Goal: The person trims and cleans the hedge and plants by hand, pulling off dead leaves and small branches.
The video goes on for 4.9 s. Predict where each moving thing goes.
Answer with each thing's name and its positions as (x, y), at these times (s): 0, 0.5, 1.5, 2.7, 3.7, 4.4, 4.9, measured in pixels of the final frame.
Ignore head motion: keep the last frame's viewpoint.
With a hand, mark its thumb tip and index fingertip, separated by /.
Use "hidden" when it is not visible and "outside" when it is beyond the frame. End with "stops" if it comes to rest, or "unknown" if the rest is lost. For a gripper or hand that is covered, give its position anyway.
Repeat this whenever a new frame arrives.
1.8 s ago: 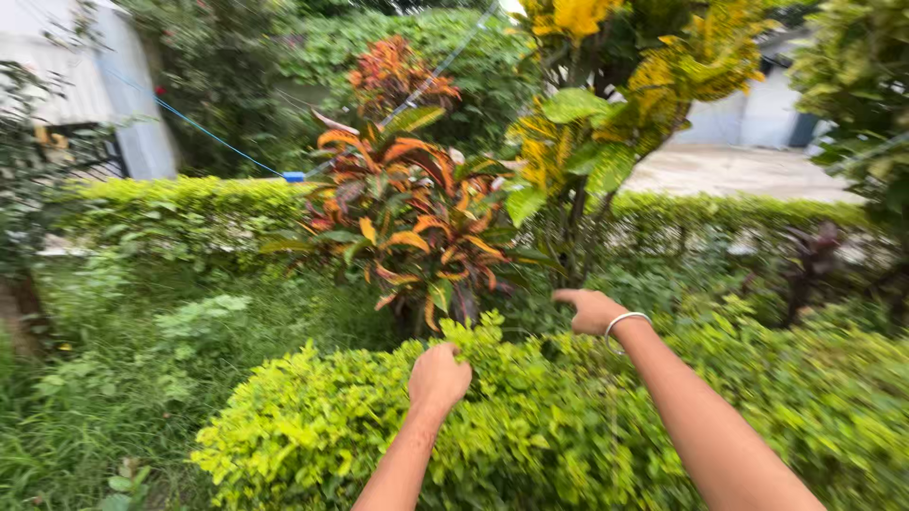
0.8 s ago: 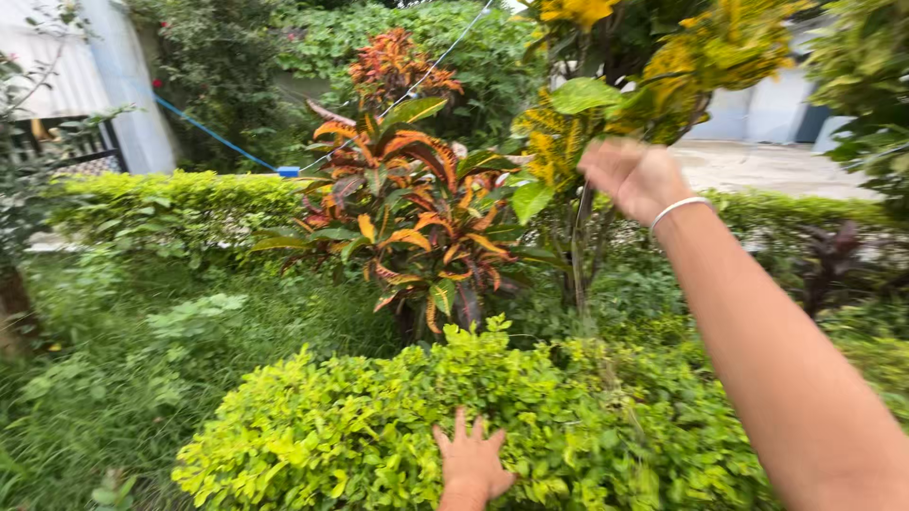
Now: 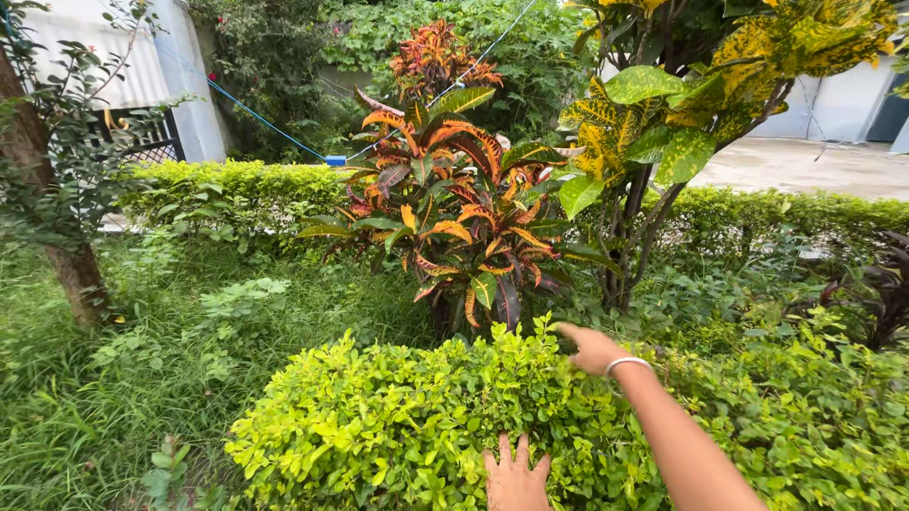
left hand: (551, 509)/(544, 460) outside/(548, 465) (337, 429)/(311, 413) outside outside outside outside
right hand: (571, 358)/(559, 326) (611, 259)/(616, 217) (368, 346)/(367, 341) outside (211, 504)/(207, 500) outside outside

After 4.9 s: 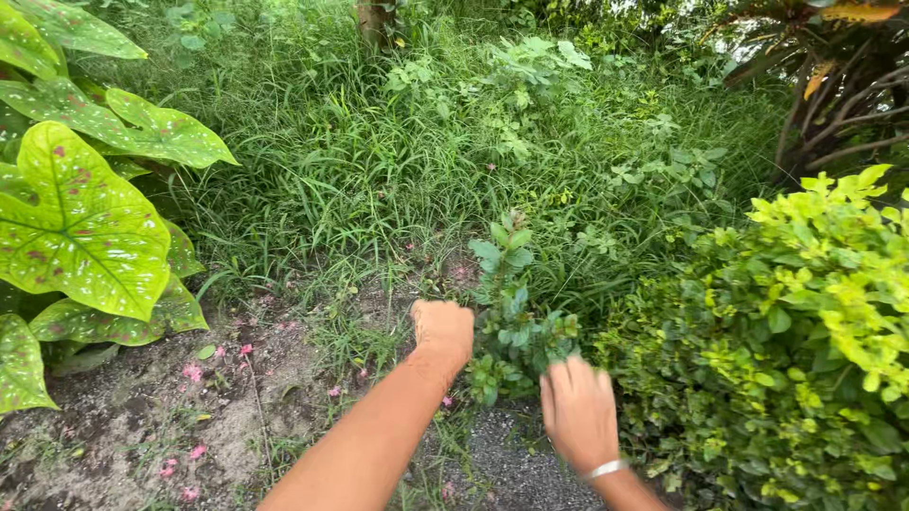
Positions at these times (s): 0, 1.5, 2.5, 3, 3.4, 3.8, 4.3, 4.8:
left hand: (455, 339)/(456, 330) (419, 336)/(421, 331) (459, 304)/(460, 297) (557, 187)/(543, 181) (514, 221)/(515, 200) (499, 246)/(500, 228) (504, 271)/(505, 256) (507, 254)/(501, 242)
right hand: (545, 380)/(553, 372) (549, 437)/(555, 441) (559, 459)/(561, 466) (786, 103)/(807, 66) (636, 226)/(633, 224) (588, 293)/(608, 250) (569, 294)/(577, 291) (588, 247)/(593, 251)

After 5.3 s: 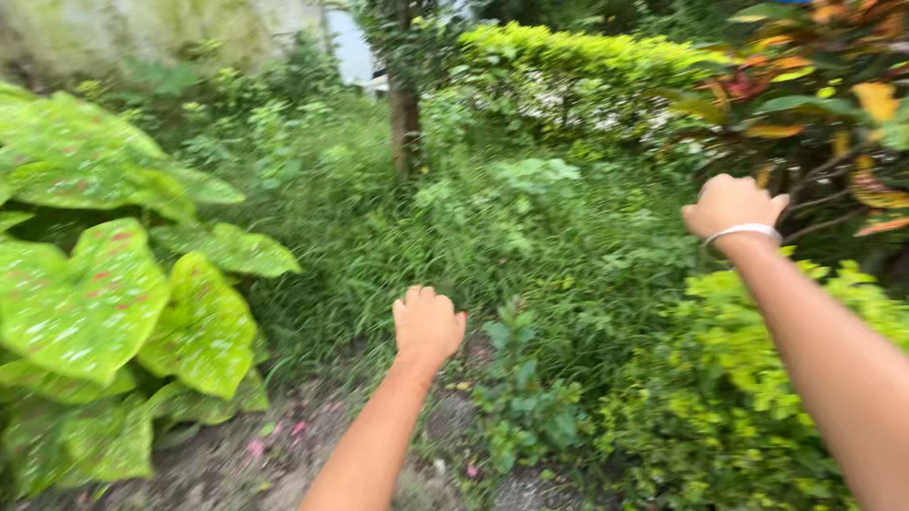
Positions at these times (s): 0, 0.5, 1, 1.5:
left hand: (458, 318)/(442, 310) (769, 300)/(745, 274) (830, 241)/(814, 249) outside
right hand: (689, 218)/(704, 198) (733, 256)/(715, 256) (854, 235)/(837, 237) outside

